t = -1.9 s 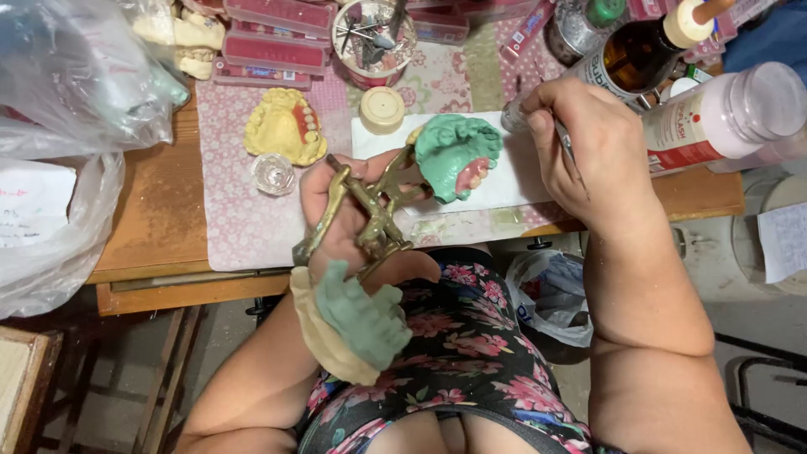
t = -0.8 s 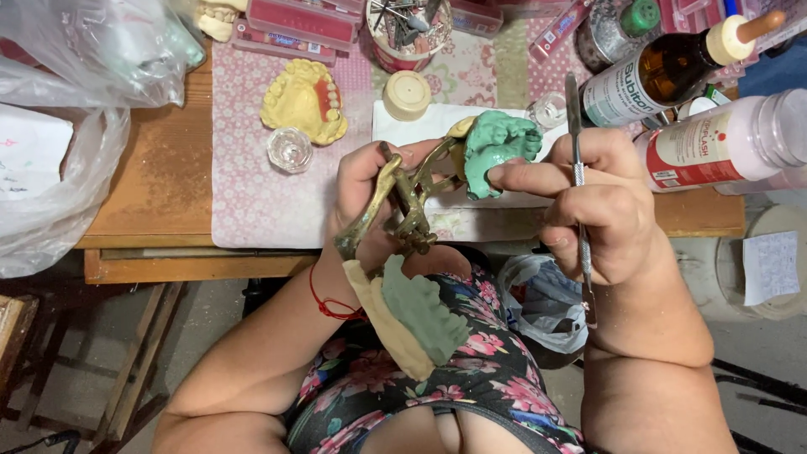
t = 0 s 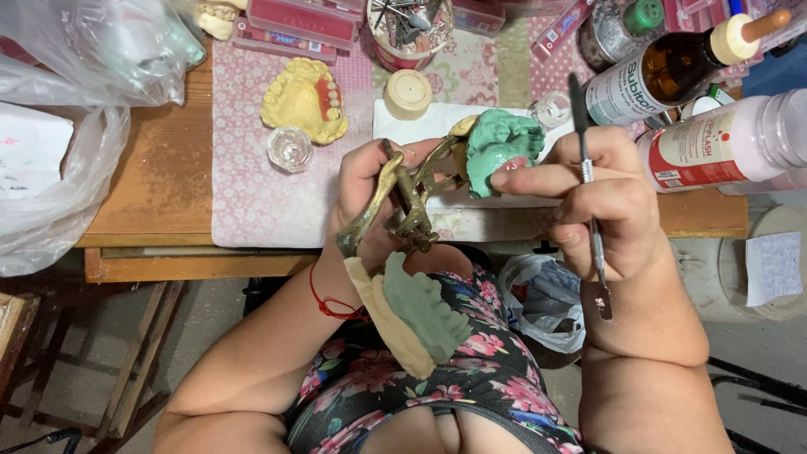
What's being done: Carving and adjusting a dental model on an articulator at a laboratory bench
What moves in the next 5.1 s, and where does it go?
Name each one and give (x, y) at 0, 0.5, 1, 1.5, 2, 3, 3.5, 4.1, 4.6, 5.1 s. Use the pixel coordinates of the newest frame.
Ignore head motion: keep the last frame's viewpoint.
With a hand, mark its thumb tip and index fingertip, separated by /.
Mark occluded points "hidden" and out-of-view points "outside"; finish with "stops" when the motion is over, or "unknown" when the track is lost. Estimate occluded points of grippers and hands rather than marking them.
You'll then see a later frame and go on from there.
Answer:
brass articulator with green dental casts: (412, 217) (411, 213) (411, 212) (416, 213) (415, 214) (399, 213) (407, 204) (402, 195) (397, 207) (394, 213)
metal wax spatula: (590, 195) (575, 206) (603, 185) (579, 191) (570, 195) (598, 185) (601, 205) (562, 211) (659, 155) (689, 173)
left hand: (447, 211)/(441, 146) (435, 187)/(440, 144) (405, 140)/(442, 144) (441, 184)/(439, 143) (445, 199)/(445, 143) (385, 155)/(436, 150) (461, 274)/(387, 127) (452, 271)/(382, 138) (432, 286)/(380, 152) (438, 296)/(379, 174)
right hand: (557, 230)/(569, 227) (547, 239)/(555, 226) (563, 218)/(579, 223) (544, 226)/(559, 223) (535, 231)/(552, 217) (583, 135)/(589, 132) (565, 241)/(579, 232) (485, 221)/(535, 223) (629, 122)/(611, 116) (642, 130)/(625, 132)

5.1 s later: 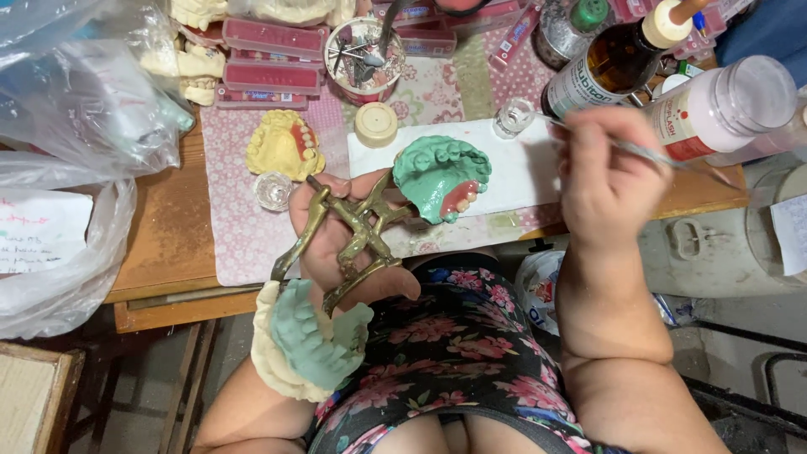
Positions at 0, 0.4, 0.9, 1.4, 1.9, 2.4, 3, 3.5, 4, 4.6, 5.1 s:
brass articulator with green dental casts: (361, 231) (361, 231) (366, 232) (362, 233) (387, 241) (387, 236) (385, 233) (384, 229) stops
metal wax spatula: (641, 151) (610, 236) (604, 237) (679, 211) (543, 171) (529, 196) (522, 208) (524, 205) (517, 205) (518, 234) (517, 220)
left hand: (412, 302)/(344, 198) (409, 304)/(343, 197) (416, 311)/(351, 201) (422, 305)/(345, 203) (407, 230)/(398, 211) (440, 269)/(410, 186) (436, 266)/(389, 156) (439, 269)/(391, 152) (442, 273)/(391, 151) (429, 272)/(394, 151) (430, 276)/(392, 150)
right hand: (588, 118)/(573, 123) (588, 244)/(553, 227) (573, 239)/(538, 225) (663, 185)/(635, 154) (520, 128)/(524, 117) (505, 222)/(517, 207) (495, 235)/(512, 225) (495, 232)/(510, 223) (488, 230)/(498, 221) (492, 250)/(505, 241) (487, 238)/(497, 231)

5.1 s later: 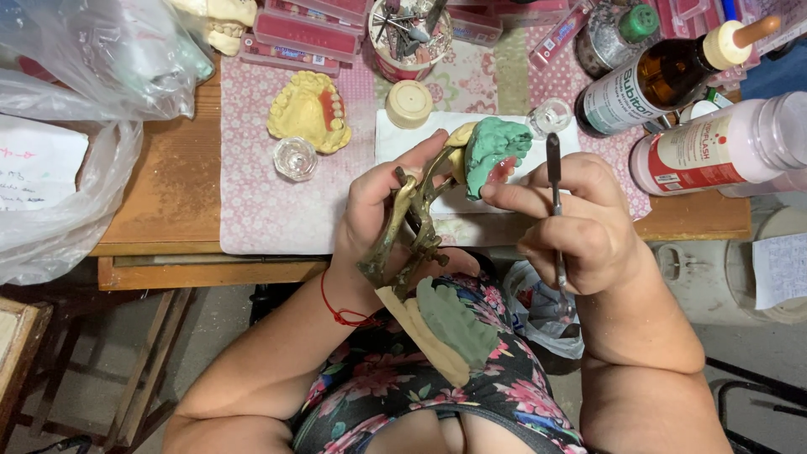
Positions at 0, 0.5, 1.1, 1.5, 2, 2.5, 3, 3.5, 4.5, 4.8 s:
metal wax spatula: (559, 227) (565, 217) (609, 212) (580, 213) (666, 205) (585, 209) (571, 213) (561, 215) (571, 215) (569, 218)
left hand: (467, 274)/(438, 137) (466, 276)/(440, 137) (465, 279)/(434, 136) (397, 172)/(440, 140) (455, 246)/(418, 147) (421, 189)/(427, 169) (427, 230)/(442, 139) (440, 200)/(443, 138) (414, 161)/(453, 137) (407, 160)/(452, 136)
right hand: (525, 242)/(533, 236) (531, 242)/(545, 232) (570, 229)/(590, 223) (546, 235)/(557, 228) (617, 224)/(647, 220) (546, 228)/(566, 225) (534, 237)/(554, 228) (522, 240)/(541, 234) (532, 240)/(550, 233) (536, 239)/(549, 234)

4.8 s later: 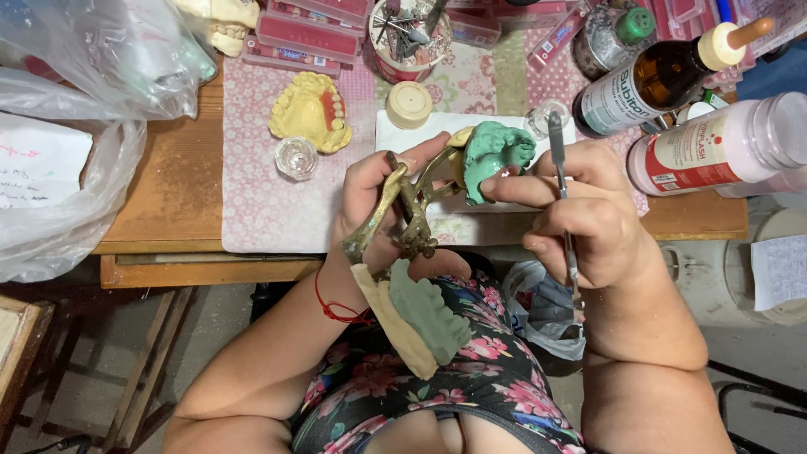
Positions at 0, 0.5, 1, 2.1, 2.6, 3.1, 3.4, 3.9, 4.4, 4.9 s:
brass articulator with green dental casts: (414, 219) (412, 218) (409, 213) (385, 199) (386, 195) (396, 200) (398, 199) (393, 225) (394, 245) (388, 239)
metal wax spatula: (566, 214) (576, 207) (573, 216) (569, 183) (611, 235) (562, 220) (557, 218) (706, 234) (639, 239) (652, 202)
left hand: (407, 159)/(451, 135) (456, 283)/(443, 136) (456, 282)/(429, 137) (416, 240)/(364, 139) (417, 241)/(366, 138) (428, 242)/(381, 139) (431, 245)/(386, 138) (441, 274)/(390, 169) (417, 249)/(399, 209) (380, 195)/(417, 173)
right hand: (533, 236)/(547, 231) (541, 231)/(560, 223) (535, 236)/(548, 228) (550, 150)/(574, 139) (564, 263)/(582, 255) (521, 249)/(543, 230) (518, 248)/(540, 230) (665, 243)/(689, 239) (659, 265)/(644, 197) (624, 165)/(622, 150)

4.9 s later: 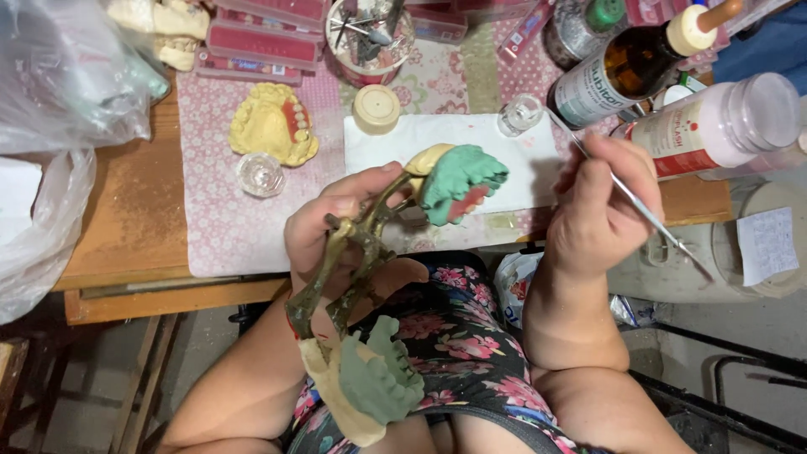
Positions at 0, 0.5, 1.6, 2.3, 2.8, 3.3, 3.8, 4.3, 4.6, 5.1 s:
brass articulator with green dental casts: (363, 250) (361, 244) (367, 242) (367, 244) (364, 243) (359, 239) (344, 228) (370, 180) (368, 178) (361, 195)
metal wax spatula: (628, 195) (625, 160) (560, 246) (557, 245) (557, 245) (553, 246) (596, 223) (544, 245) (574, 253) (635, 228)
left hand: (351, 205)/(389, 179) (354, 217)/(366, 199) (357, 218)/(365, 200) (361, 220)/(366, 211) (376, 237)/(362, 211) (426, 275)/(367, 208) (317, 174)/(348, 148) (422, 230)/(358, 144) (422, 219)/(358, 145) (358, 236)/(359, 150)
right hand: (597, 159)/(595, 143) (578, 123)/(567, 117) (537, 240)/(525, 229) (531, 238)/(523, 235) (532, 237)/(519, 235) (532, 242)/(518, 236) (549, 203)/(556, 193) (516, 234)/(505, 214) (546, 238)/(534, 221) (625, 226)/(607, 214)

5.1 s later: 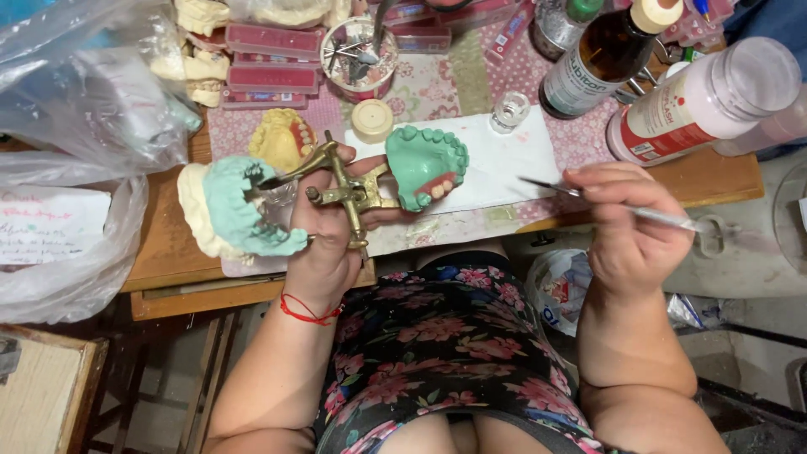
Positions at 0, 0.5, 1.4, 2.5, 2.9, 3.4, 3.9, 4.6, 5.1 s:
brass articulator with green dental casts: (347, 193) (332, 190) (330, 189) (323, 182) (326, 182) (324, 181) (329, 183) (328, 183) (331, 255)
metal wax spatula: (618, 206) (537, 158) (505, 158) stops
left hand: (338, 226)/(349, 155) (283, 226)/(361, 156) (289, 232)/(349, 164) (299, 223)/(344, 155) (303, 222)/(348, 154) (302, 222)/(347, 159) (297, 225)/(351, 162) (308, 226)/(350, 161) (410, 312)/(303, 231)
right hand: (606, 204)/(593, 194) (510, 157)/(514, 149) (535, 134)/(557, 137) (419, 232)/(459, 215) (416, 227)/(457, 213) (424, 221)/(459, 215) (449, 217)/(484, 208) (483, 207)/(508, 200) (466, 280)/(467, 255)

